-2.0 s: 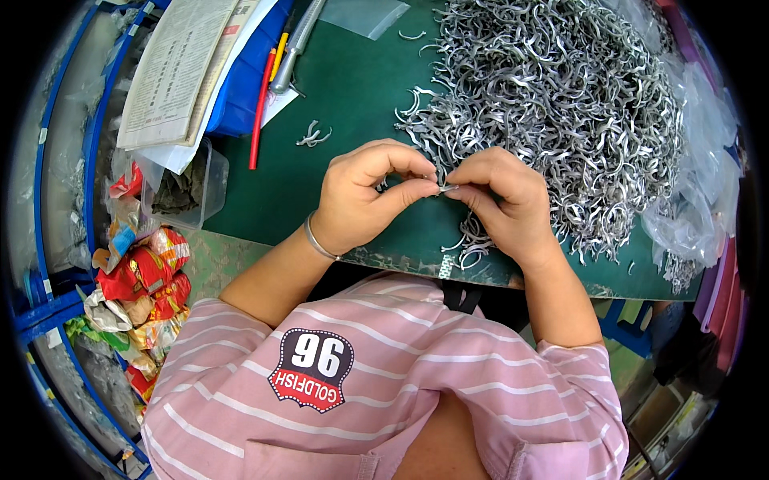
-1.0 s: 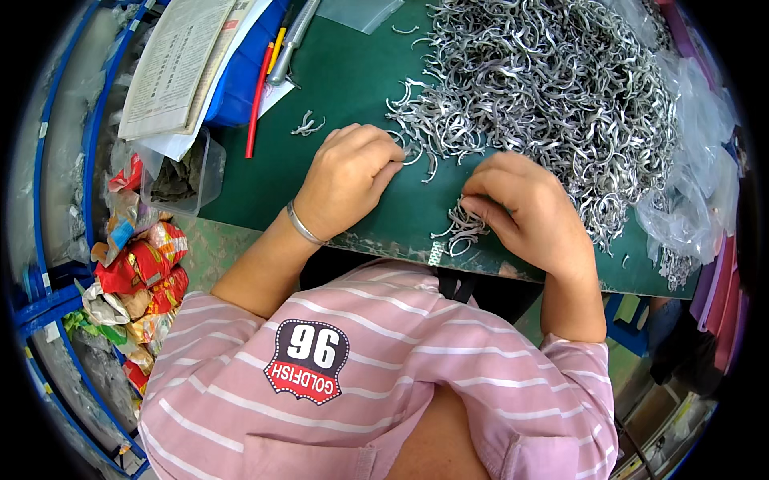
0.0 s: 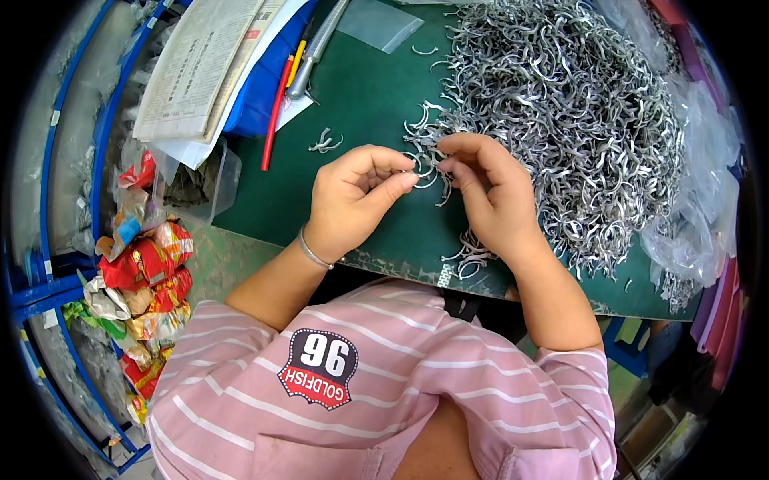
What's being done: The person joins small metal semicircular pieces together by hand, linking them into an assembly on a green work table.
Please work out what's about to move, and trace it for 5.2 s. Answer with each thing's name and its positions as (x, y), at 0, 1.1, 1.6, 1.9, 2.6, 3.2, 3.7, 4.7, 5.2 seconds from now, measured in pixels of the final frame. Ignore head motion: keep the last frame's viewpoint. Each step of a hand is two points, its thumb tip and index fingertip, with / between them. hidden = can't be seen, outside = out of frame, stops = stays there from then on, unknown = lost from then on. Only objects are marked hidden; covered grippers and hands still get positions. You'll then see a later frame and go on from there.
curved silver metal piece: hidden hidden hidden hidden (434, 182) (434, 188) (439, 182) (465, 251) hidden
left hand: (411, 180)/(408, 164) (416, 185)/(413, 168) (379, 160)/(383, 152) (379, 152)/(386, 145) (417, 185)/(417, 183) (424, 189)/(426, 177) (429, 193)/(432, 181) (430, 208)/(434, 197) (426, 193)/(427, 191)
right hand: (453, 167)/(444, 146) (450, 165)/(434, 169) (695, 216)/(698, 208) (695, 235)/(704, 225) (449, 185)/(442, 170) (447, 191)/(444, 177) (453, 181)/(461, 148) (477, 246)/(474, 242) (446, 206)/(446, 195)

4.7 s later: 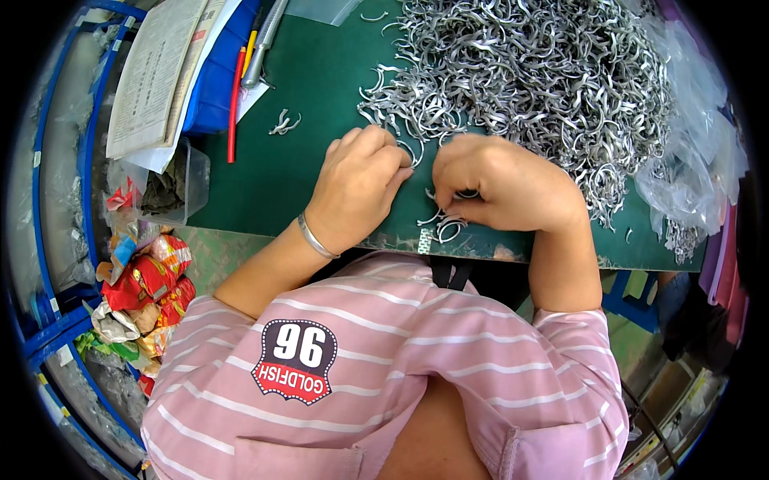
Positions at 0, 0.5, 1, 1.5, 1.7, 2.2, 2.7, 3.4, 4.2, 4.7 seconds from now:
curved silver metal piece: (408, 150) (404, 162) (412, 148) (399, 144) (409, 158) (287, 118) hidden hidden hidden hidden
curved silver metal piece: hidden hidden hidden hidden hidden (345, 151) (357, 147) (431, 128) hidden hidden
left hand: (401, 173)/(402, 161) (391, 157)/(392, 155) (396, 157)/(393, 148) (391, 163)/(387, 152) (396, 174)/(398, 161) (285, 122)/(281, 119) (347, 138)/(348, 130) (360, 139)/(355, 124) (371, 145)/(365, 138) (395, 171)/(382, 130)
right hand: (454, 206)/(449, 201) (415, 168)/(412, 156) (423, 153)/(417, 132) (418, 142)/(411, 138) (426, 154)/(425, 149) (419, 141)/(418, 134) (416, 142)/(413, 134) (448, 130)/(446, 123) (645, 128)/(648, 119) (409, 160)/(408, 148)

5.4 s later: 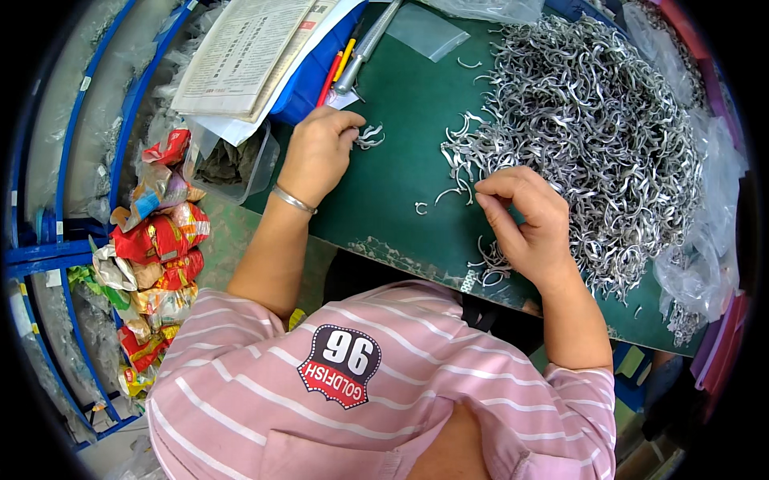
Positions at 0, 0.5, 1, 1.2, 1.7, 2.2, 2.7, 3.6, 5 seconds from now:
curved silver metal piece: hidden (451, 194) (501, 184) (577, 204) hidden hidden hidden hidden hidden
curved silver metal piece: hidden hidden hidden hidden (460, 168) (471, 176) (480, 182) hidden hidden
curved silver metal piece: hidden hidden hidden hidden hidden hidden hidden (474, 192) (505, 220)
left hand: (349, 128)/(356, 117) (444, 189)/(442, 184) (454, 194)/(455, 176) (461, 200)/(461, 186) (457, 179)/(460, 160) (456, 176)/(462, 155) (461, 187)/(464, 173) (455, 200)/(457, 194) (426, 158)/(428, 148)
right hand: (484, 196)/(485, 189) (487, 189)/(487, 180) (512, 185)/(516, 180) (581, 206)/(590, 205) (694, 243)/(699, 238) (479, 190)/(480, 172) (482, 189)/(490, 168) (700, 265)/(706, 260) (516, 236)/(521, 228)

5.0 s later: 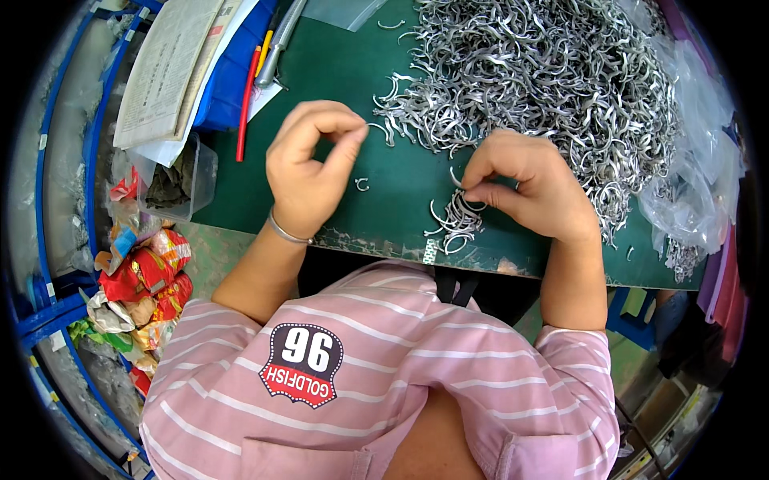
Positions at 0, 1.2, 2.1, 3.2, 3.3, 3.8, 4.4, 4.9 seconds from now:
curved silver metal piece: hidden (426, 160) (432, 156) (295, 106) (299, 122) hidden hidden hidden
curved silver metal piece: hidden hidden hidden (383, 142) (383, 142) (400, 143) (425, 166) (440, 216)
left hand: (358, 131)/(356, 120) (415, 162)/(414, 154) (419, 165)/(419, 153) (281, 115)/(280, 111) (284, 128)/(282, 123) (386, 140)/(382, 133) (414, 173)/(411, 154) (398, 144)/(401, 130)
right hand: (473, 195)/(476, 185) (437, 175)/(440, 158) (445, 162)/(443, 150) (464, 147)/(465, 138) (463, 151)/(463, 144) (454, 153)/(452, 142) (440, 175)/(443, 164) (456, 219)/(462, 207)

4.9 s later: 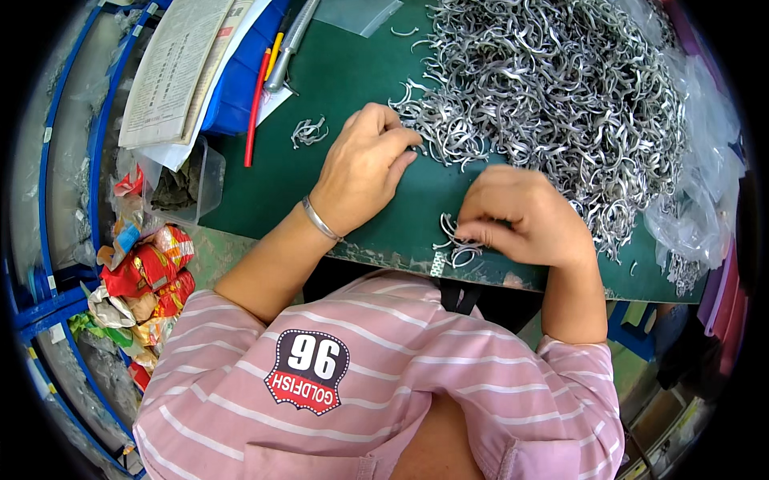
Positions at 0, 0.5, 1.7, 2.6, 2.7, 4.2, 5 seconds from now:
left hand: (408, 154)/(412, 141) (410, 150)/(419, 144) (384, 118)/(384, 102) (434, 101)/(432, 90) (434, 101)/(431, 91) (320, 105)/(318, 93) (411, 136)/(411, 115)
right hand: (465, 233)/(471, 221) (446, 188)/(445, 164) (695, 201)/(702, 200) (480, 124)/(484, 119) (472, 128)/(476, 124) (452, 138)/(459, 127) (455, 133)/(459, 121)

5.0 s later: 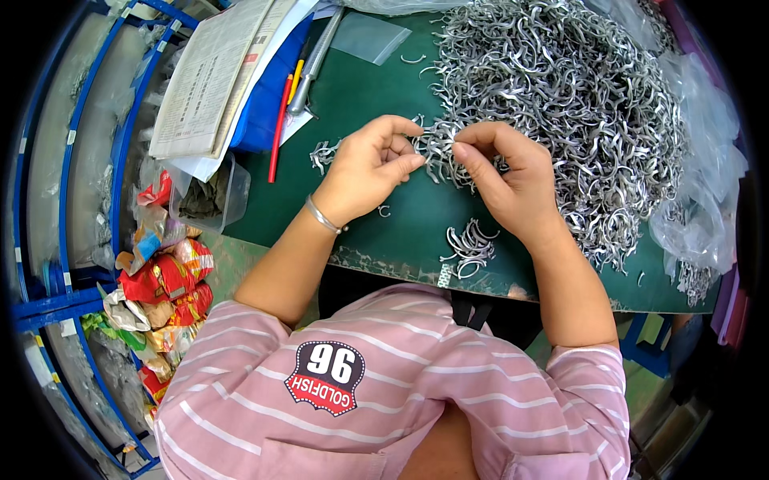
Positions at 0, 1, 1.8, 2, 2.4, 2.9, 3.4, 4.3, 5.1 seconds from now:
curved silver metal piece: hidden hidden (408, 124) (433, 148) (443, 162) (427, 147) hidden hidden hidden
curved silver metal piece: hidden (423, 185) (423, 185) (423, 185) (423, 185) (423, 185) (423, 185) (437, 163) (322, 150)
left hand: (419, 156)/(419, 137) (423, 165)/(421, 155) (405, 132)/(406, 125) (414, 136)/(424, 140) (425, 153)/(435, 151) (398, 136)/(402, 125) (384, 163)/(383, 153) (426, 167)/(423, 147) (317, 141)/(319, 130)
right hand: (458, 152)/(460, 140) (449, 172)/(452, 135) (458, 154)/(458, 144) (451, 156)/(451, 141) (450, 167)/(448, 152) (459, 157)/(467, 128) (464, 151)/(463, 142) (449, 172)/(448, 161) (462, 152)/(463, 143)

